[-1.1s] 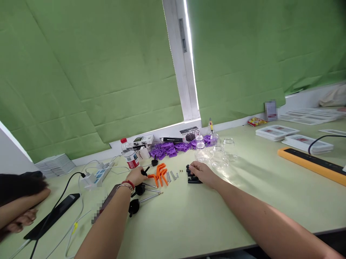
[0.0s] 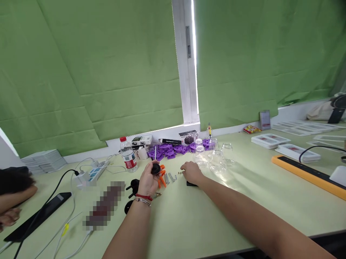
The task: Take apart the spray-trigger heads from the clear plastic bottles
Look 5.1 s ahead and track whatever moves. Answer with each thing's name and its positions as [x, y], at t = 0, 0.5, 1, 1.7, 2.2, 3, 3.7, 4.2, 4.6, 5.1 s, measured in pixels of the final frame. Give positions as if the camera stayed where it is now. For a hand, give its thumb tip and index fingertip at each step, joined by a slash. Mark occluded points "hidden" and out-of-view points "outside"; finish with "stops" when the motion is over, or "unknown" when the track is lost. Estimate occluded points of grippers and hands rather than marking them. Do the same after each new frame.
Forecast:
black spray head with metal tube: [156, 169] [157, 172] [169, 176] stops
small brass nozzle tip: [182, 172] [186, 170] [190, 168] [189, 171] hidden hidden hidden hidden hidden hidden
left hand: [153, 162]/[156, 162] [162, 168]/[160, 165] [173, 180]/[175, 175] stops
right hand: [184, 172]/[181, 172] [180, 169]/[179, 171] [192, 169]/[192, 167] [190, 172]/[190, 171] [190, 171]/[193, 175] [189, 169]/[193, 174] stops

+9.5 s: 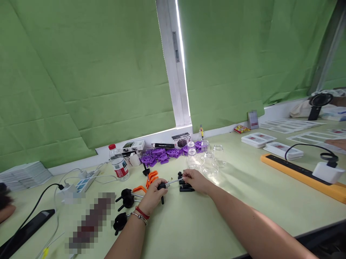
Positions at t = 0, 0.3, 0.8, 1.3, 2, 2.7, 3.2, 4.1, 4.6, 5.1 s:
black spray head with metal tube: [162, 186] [162, 187] [162, 186] [163, 187] [163, 187] [162, 186] [150, 180] [136, 200] hidden hidden
small brass nozzle tip: hidden hidden hidden hidden hidden hidden [174, 172] [159, 196] hidden hidden
left hand: [166, 190]/[169, 185] [166, 190]/[169, 185] [166, 190]/[169, 185] [166, 190]/[169, 185] [167, 190]/[169, 185] [167, 189]/[169, 184] [156, 182]/[156, 175] [137, 207]/[139, 201] unknown

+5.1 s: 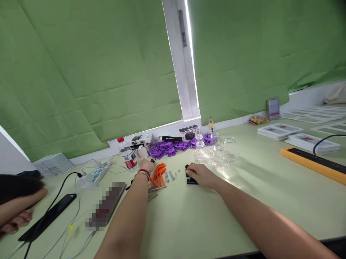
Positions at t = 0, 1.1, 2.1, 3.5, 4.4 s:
black spray head with metal tube: [152, 162] [159, 170] [151, 170] [161, 174] [162, 174]
small brass nozzle tip: [179, 171] hidden [181, 162] [184, 168] hidden
left hand: [156, 158]/[154, 159] [170, 170]/[164, 168] [162, 165]/[158, 168] [171, 170]/[168, 173] [172, 171]/[170, 174]
right hand: [187, 170]/[190, 176] [183, 173]/[187, 180] [183, 163]/[181, 164] [185, 168]/[186, 169] [185, 165]/[190, 173]

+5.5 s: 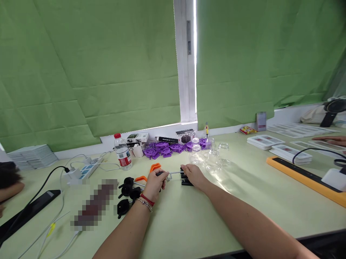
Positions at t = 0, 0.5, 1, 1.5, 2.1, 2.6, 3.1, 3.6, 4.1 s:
right hand: [181, 164]/[187, 174] [181, 169]/[181, 170] [182, 166]/[182, 169] [182, 168]/[182, 171] stops

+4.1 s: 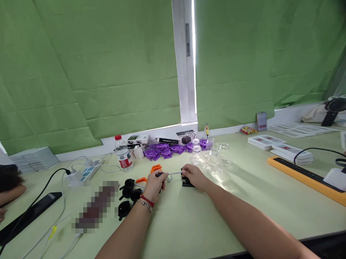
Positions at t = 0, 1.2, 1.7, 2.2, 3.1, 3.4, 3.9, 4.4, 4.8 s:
black spray head with metal tube: [159, 175] [159, 175] [159, 175] [159, 175] [158, 173] [148, 172] [144, 173] stops
left hand: [170, 171]/[165, 175] [170, 172]/[165, 175] [170, 172]/[165, 175] [170, 172]/[165, 175] [167, 170]/[163, 174] [153, 163]/[149, 167] [153, 168]/[150, 172] stops
right hand: [183, 171]/[182, 174] [183, 172]/[183, 176] [183, 172]/[183, 175] [183, 171]/[183, 175] [184, 167]/[183, 170] [188, 164]/[186, 167] [186, 165]/[184, 170] stops

